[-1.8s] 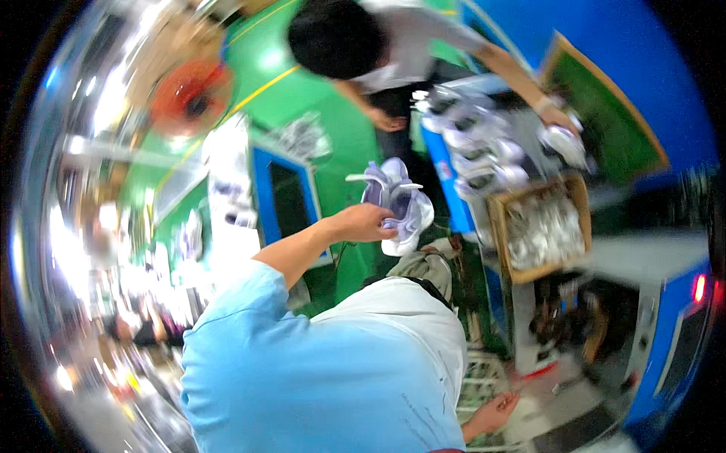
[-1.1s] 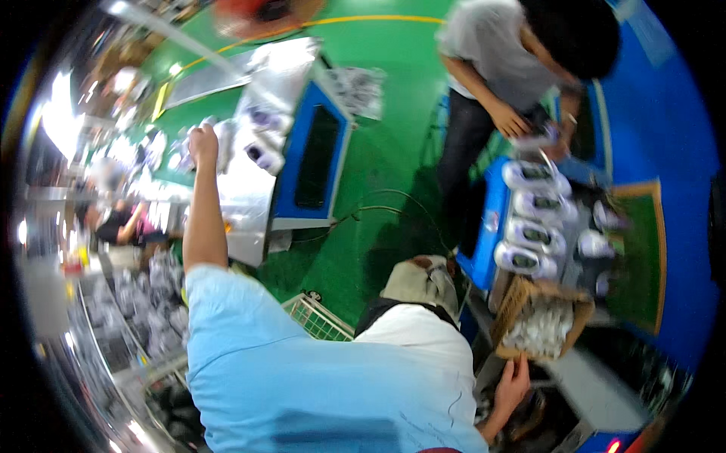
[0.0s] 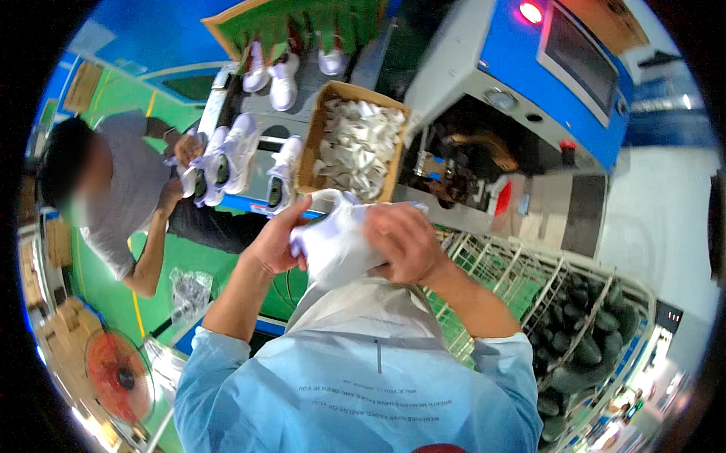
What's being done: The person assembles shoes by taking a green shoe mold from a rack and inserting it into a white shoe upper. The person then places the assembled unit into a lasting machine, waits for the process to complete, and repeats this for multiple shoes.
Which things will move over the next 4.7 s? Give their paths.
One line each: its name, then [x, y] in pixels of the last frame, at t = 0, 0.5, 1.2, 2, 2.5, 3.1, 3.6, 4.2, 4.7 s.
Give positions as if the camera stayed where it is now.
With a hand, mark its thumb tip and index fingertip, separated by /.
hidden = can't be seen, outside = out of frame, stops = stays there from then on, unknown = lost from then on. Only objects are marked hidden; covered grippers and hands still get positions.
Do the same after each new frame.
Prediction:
white and lavender sneaker: [340, 241] [501, 213] [484, 209] [488, 242] [489, 197] [492, 173] [455, 263] [390, 264] [381, 250]
dark green shoe mold: hidden hidden hidden [474, 222] hidden hidden [472, 198] [494, 378] [477, 410]
left hand: [308, 204]/[335, 225] [393, 240]/[395, 247] [417, 217]/[406, 210] [450, 254]/[450, 245] [466, 223]/[472, 217] [431, 222]/[429, 225] [442, 232]/[449, 253] [390, 248]/[394, 238] [385, 257]/[385, 251]
right hand: [380, 256]/[365, 226] [495, 217]/[523, 192] [476, 217]/[508, 187] [498, 250]/[497, 224] [478, 201]/[509, 167] [478, 186]/[510, 163] [470, 248]/[484, 236] [470, 374]/[485, 389] [480, 416]/[486, 427]

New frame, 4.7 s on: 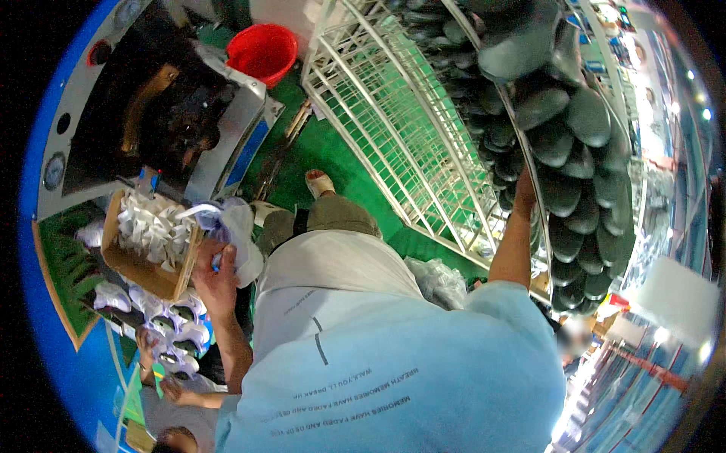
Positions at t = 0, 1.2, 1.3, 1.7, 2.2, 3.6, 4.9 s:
white and lavender sneaker: [235, 238] [243, 376] [239, 381] [212, 275] [219, 245] [202, 204] [219, 180]
white and lavender sneaker: [187, 308] [211, 312] [210, 309] [233, 137] [193, 108] [187, 108] [197, 100]
left hand: [226, 252]/[222, 248] [206, 357]/[221, 355] [197, 357]/[214, 352] [181, 263]/[185, 266] [195, 232]/[197, 232] [181, 123]/[182, 141] [218, 109]/[214, 122]
right hand: [520, 167]/[539, 167] [204, 300]/[183, 316] [193, 310]/[175, 327] [227, 138]/[208, 99] [184, 125]/[162, 84] [198, 93]/[199, 85] [224, 80]/[227, 82]

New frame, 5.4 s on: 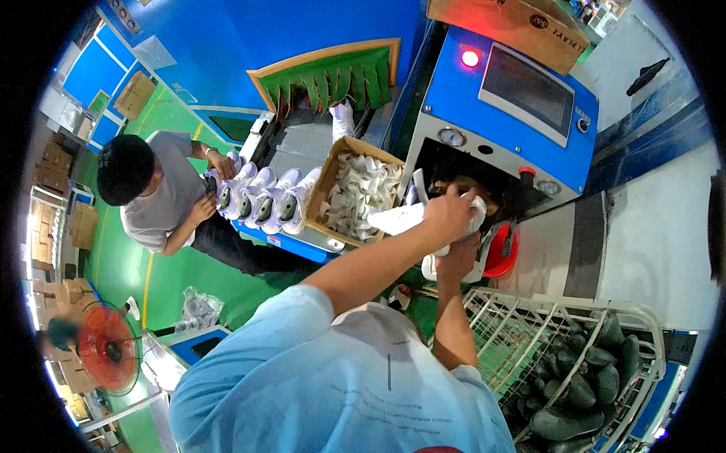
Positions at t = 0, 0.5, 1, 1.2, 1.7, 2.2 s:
white and lavender sneaker: [399, 219] [400, 199] [392, 280] [384, 301] [337, 266] [356, 274]
white and lavender sneaker: [459, 226] [457, 230] [446, 268] [424, 297] [356, 277] [370, 286]
dark green shoe mold: hidden hidden [471, 245] [471, 245] [447, 253] outside
left hand: [471, 214]/[464, 198] [473, 204]/[469, 199] [448, 252]/[435, 250] [427, 265]/[427, 292] [333, 251]/[338, 251] [357, 266]/[360, 263]
right hand: [439, 233]/[476, 229] [444, 228]/[471, 225] [425, 289]/[454, 277] [418, 315]/[439, 297] [420, 258]/[441, 242] outside

